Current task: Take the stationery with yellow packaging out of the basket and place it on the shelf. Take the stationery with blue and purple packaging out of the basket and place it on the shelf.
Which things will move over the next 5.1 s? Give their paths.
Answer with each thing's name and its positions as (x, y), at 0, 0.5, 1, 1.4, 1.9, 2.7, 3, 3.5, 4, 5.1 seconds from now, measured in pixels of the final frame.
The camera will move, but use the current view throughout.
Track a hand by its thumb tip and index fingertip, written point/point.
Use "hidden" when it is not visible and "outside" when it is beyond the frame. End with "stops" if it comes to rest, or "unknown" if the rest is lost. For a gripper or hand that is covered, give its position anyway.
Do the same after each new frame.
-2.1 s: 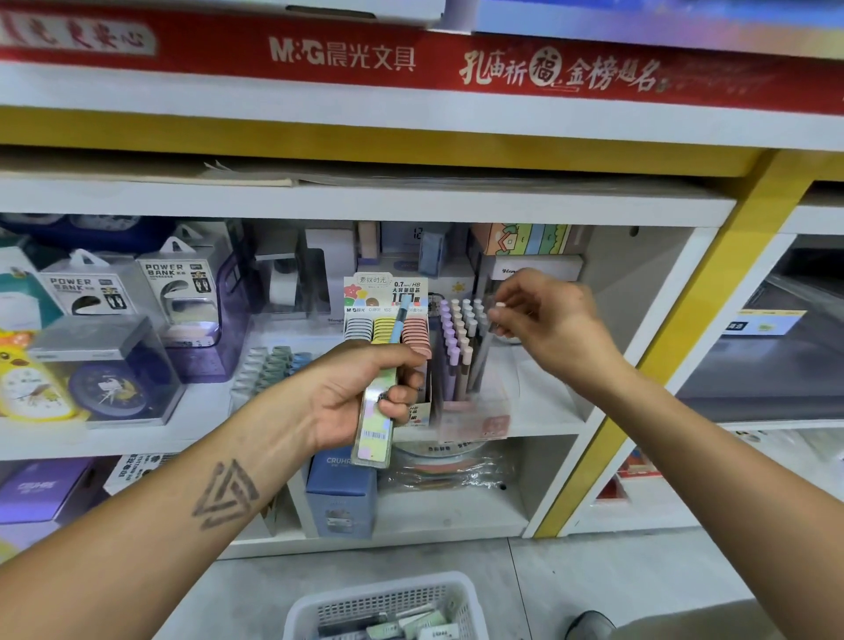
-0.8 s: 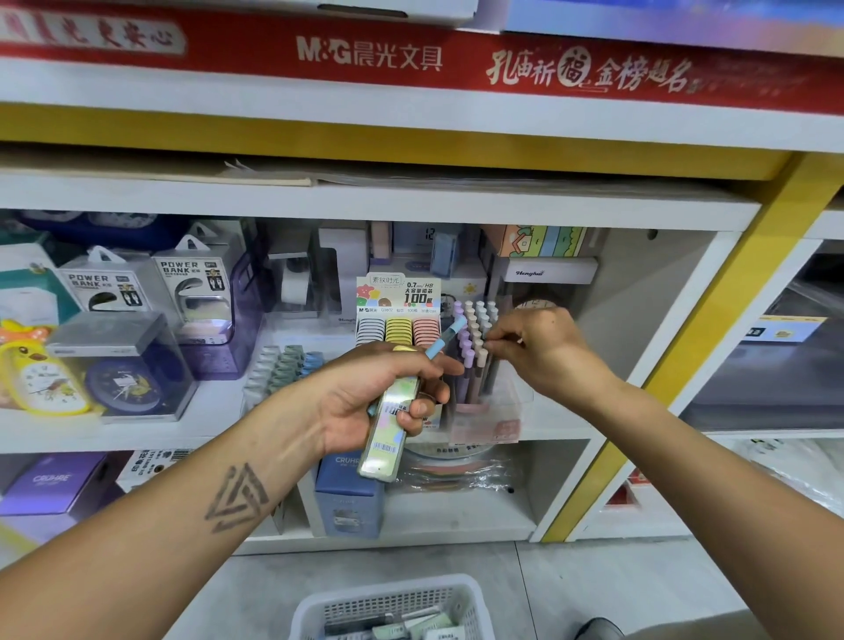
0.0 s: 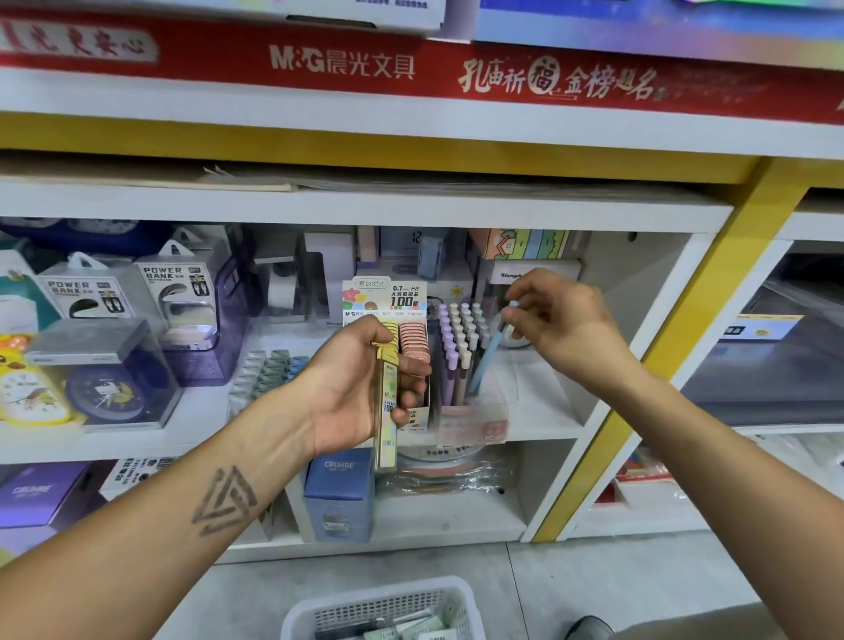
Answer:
yellow pencil lead case: (386, 402) (395, 415) (399, 411) (397, 393) (364, 366) (387, 383) stops
light blue pen: (491, 348) (493, 331) (484, 331) hidden hidden hidden hidden hidden hidden hidden
left hand: (400, 345)/(432, 379) (433, 355)/(429, 370) (413, 368)/(428, 372) (404, 361)/(418, 352) (365, 344)/(381, 339) (326, 400)/(353, 345) (322, 459)/(342, 439) outside outside/(410, 615) outside
right hand: (508, 313)/(508, 302) (508, 308)/(511, 303) (493, 309)/(494, 314) (457, 306)/(443, 294) (385, 329)/(375, 310) (397, 351)/(409, 367) (390, 420)/(396, 430) outside outside outside

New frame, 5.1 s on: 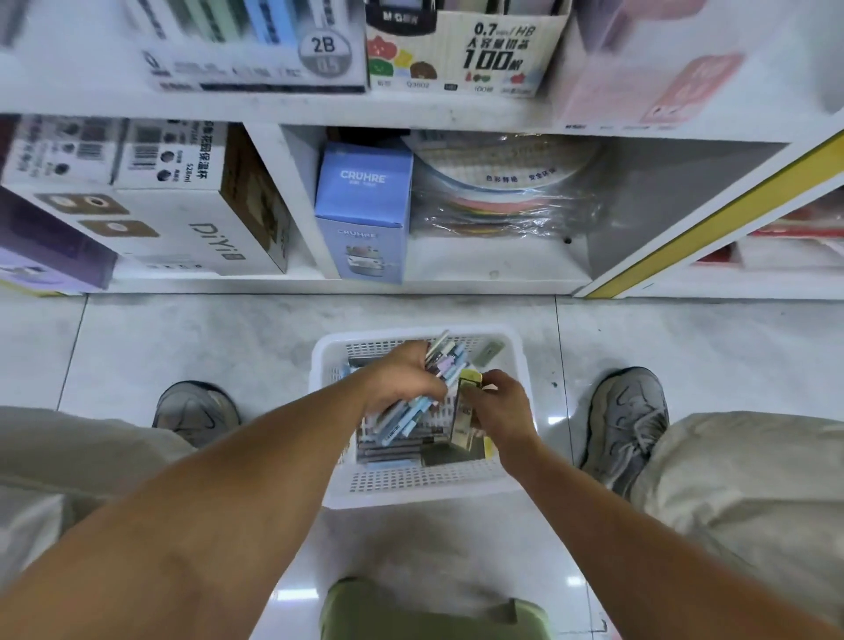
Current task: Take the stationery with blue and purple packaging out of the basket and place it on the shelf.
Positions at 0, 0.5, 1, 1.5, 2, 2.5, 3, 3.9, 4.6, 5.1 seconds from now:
yellow pencil lead case: (464, 409) (499, 379) outside outside outside stops
bunch of pastel pens: (422, 392) (466, 377) hidden hidden hidden hidden hidden hidden hidden hidden
left hand: (441, 400)/(445, 377) (487, 355)/(499, 331) outside outside outside outside outside outside outside outside
right hand: (464, 390)/(464, 388) (519, 327)/(502, 303) unknown

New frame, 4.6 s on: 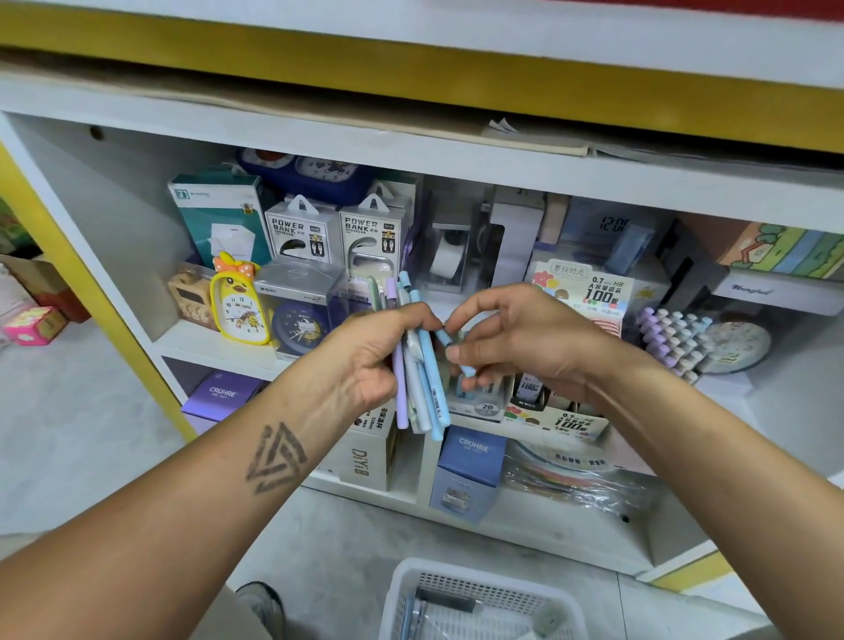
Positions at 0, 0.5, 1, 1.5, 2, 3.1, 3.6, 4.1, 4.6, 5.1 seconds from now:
bunch of pastel pens: (414, 359) (434, 359) (604, 412) (620, 408) (628, 411) (645, 423) (635, 425) (640, 433) (650, 433) (645, 441)
light blue pen: (448, 343) (522, 310) (762, 371) (719, 356) (713, 347) hidden hidden hidden hidden hidden
light blue pen: hidden hidden hidden hidden (644, 408) (674, 399) (728, 368) (717, 349) hidden hidden
light blue pen: hidden hidden hidden hidden hidden hidden hidden (667, 421) (698, 381) (733, 374)
left hand: (441, 337)/(443, 326) (485, 330)/(480, 328) (666, 383)/(652, 378) (680, 377)/(664, 373) (684, 388)/(673, 384) (717, 389)/(703, 385) (685, 412)/(682, 401) (696, 422)/(692, 410) (714, 406)/(710, 402) (704, 424)/(702, 419)
right hand: (448, 359)/(450, 339) (582, 265)/(567, 264) (811, 321)/(821, 317) (732, 341)/(737, 348) (732, 337)/(736, 346) (740, 330)/(737, 340) (751, 345)/(761, 349) (739, 339)/(722, 338) (757, 333)/(755, 320) (754, 348)/(770, 335)

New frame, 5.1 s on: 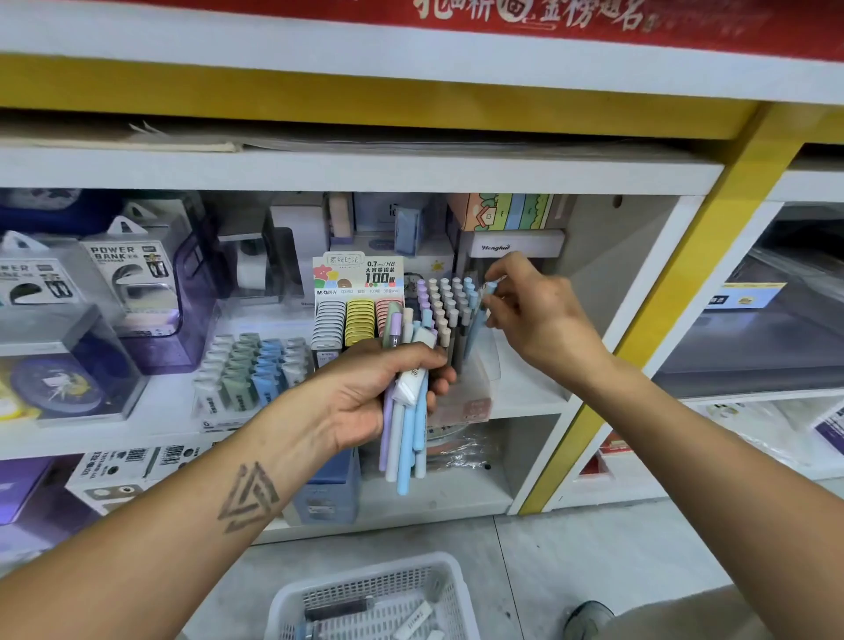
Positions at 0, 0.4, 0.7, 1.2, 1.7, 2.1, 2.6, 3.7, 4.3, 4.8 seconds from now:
light blue pen: hidden hidden (427, 392) (493, 330) (474, 335) hidden hidden hidden hidden hidden
light blue pen: hidden hidden hidden (413, 430) (411, 422) (419, 420) (413, 407) (478, 340) (474, 343) hidden
light blue pen: hidden hidden hidden hidden hidden hidden hidden hidden (416, 427) (460, 338)
left hand: (447, 370)/(447, 366) (451, 372)/(451, 368) (456, 370)/(460, 363) (445, 374)/(448, 366) (444, 372)/(448, 367) (451, 373)/(451, 367) (451, 370)/(454, 362) (443, 379)/(451, 372) (444, 381)/(454, 369) (448, 391)/(461, 388)
right hand: (488, 295)/(492, 282) (482, 306)/(478, 302) (431, 314)/(438, 324) (519, 265)/(514, 265) (482, 313)/(483, 306) (436, 312)/(455, 333) (444, 338)/(444, 348) (482, 314)/(488, 306) (474, 307)/(478, 319) (485, 283)/(487, 292)

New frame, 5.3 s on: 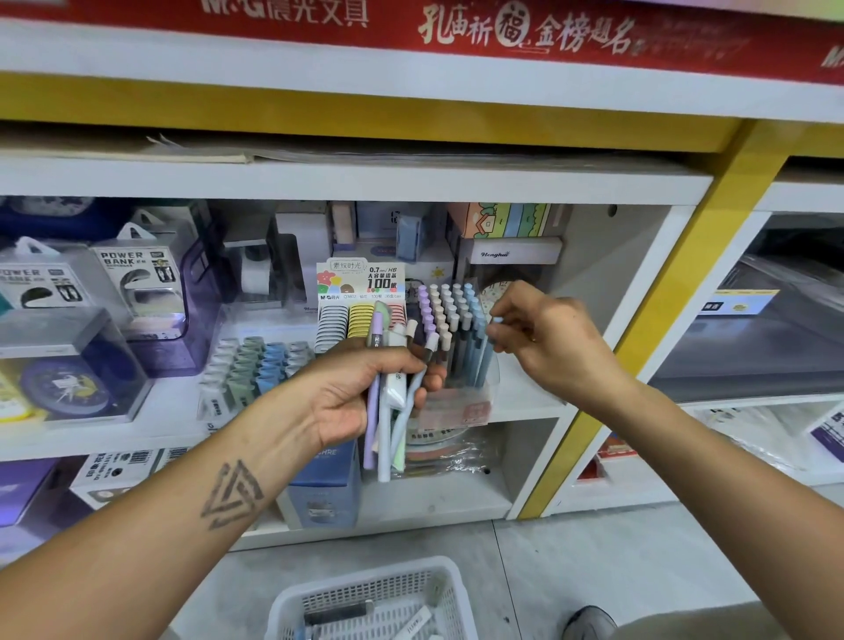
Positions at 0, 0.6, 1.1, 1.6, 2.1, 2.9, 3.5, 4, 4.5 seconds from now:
bunch of pastel pens: (390, 393) (396, 401) (384, 399) (381, 400) (380, 402) (360, 401) (363, 400) (347, 405) (276, 394)
gray pen: (410, 399) (419, 402) (469, 353) (467, 350) (456, 356) hidden hidden hidden hidden
beige pen: hidden hidden hidden (411, 338) (418, 339) (468, 336) (446, 365) hidden hidden
white pencil lead case: hidden hidden hidden hidden (393, 381) (371, 376) (378, 381) (343, 351) (312, 325)
left hand: (426, 380)/(438, 366) (436, 381)/(446, 368) (426, 379)/(440, 371) (423, 377)/(428, 366) (426, 380)/(434, 368) (408, 373)/(415, 360) (416, 358)/(416, 366) (390, 324)/(399, 360) (300, 295)/(310, 339)
right hand: (493, 327)/(499, 320) (478, 326)/(474, 320) (492, 289)/(484, 284) (473, 325)/(478, 319) (459, 329)/(455, 326) (491, 286)/(490, 275) (447, 352)/(451, 355) (355, 391)/(365, 347) (300, 349)/(318, 323)

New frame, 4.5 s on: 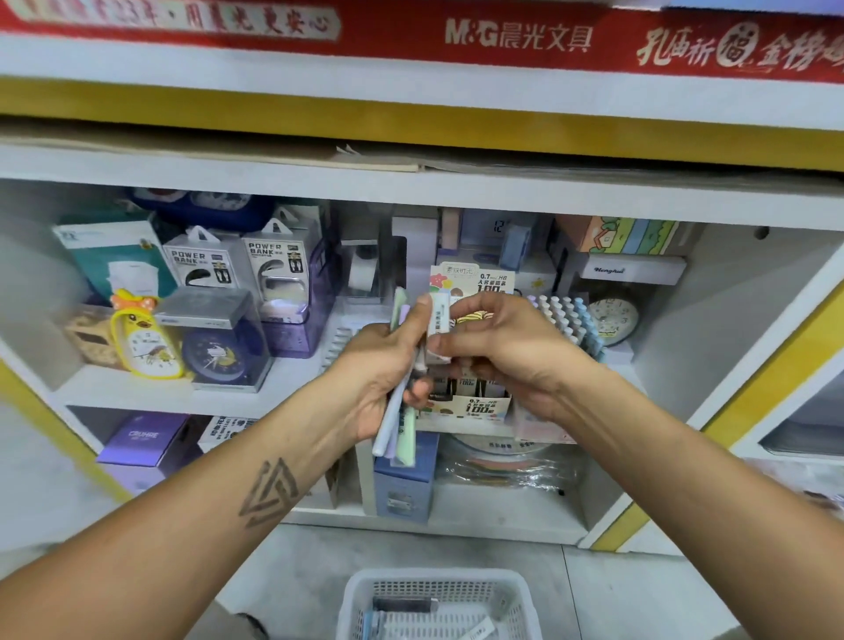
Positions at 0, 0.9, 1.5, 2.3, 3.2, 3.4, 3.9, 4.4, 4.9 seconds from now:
bunch of pastel pens: (398, 385) (253, 388) (230, 409) (241, 412) (225, 408) (233, 406) (240, 393) (249, 403) (254, 401)
white pencil lead case: (438, 325) (343, 345) (397, 362) (404, 334) hidden hidden hidden hidden hidden
white pencil lead case: hidden (274, 333) (271, 347) (268, 365) (305, 358) (296, 363) (381, 294) (398, 327) hidden
left hand: (430, 296)/(430, 337) (313, 358)/(292, 355) (285, 362)/(268, 372) (302, 365)/(285, 375) (286, 350)/(300, 363) (296, 354)/(289, 357) (281, 339)/(298, 346) (298, 350)/(317, 361) (296, 317)/(323, 360)
right hand: (429, 346)/(444, 323) (375, 358)/(368, 319) (405, 340)/(407, 333) (406, 321)/(396, 319) (309, 334)/(311, 330) (290, 331)/(299, 322) (389, 273)/(374, 262) (408, 315)/(394, 318) (366, 316)/(359, 315)

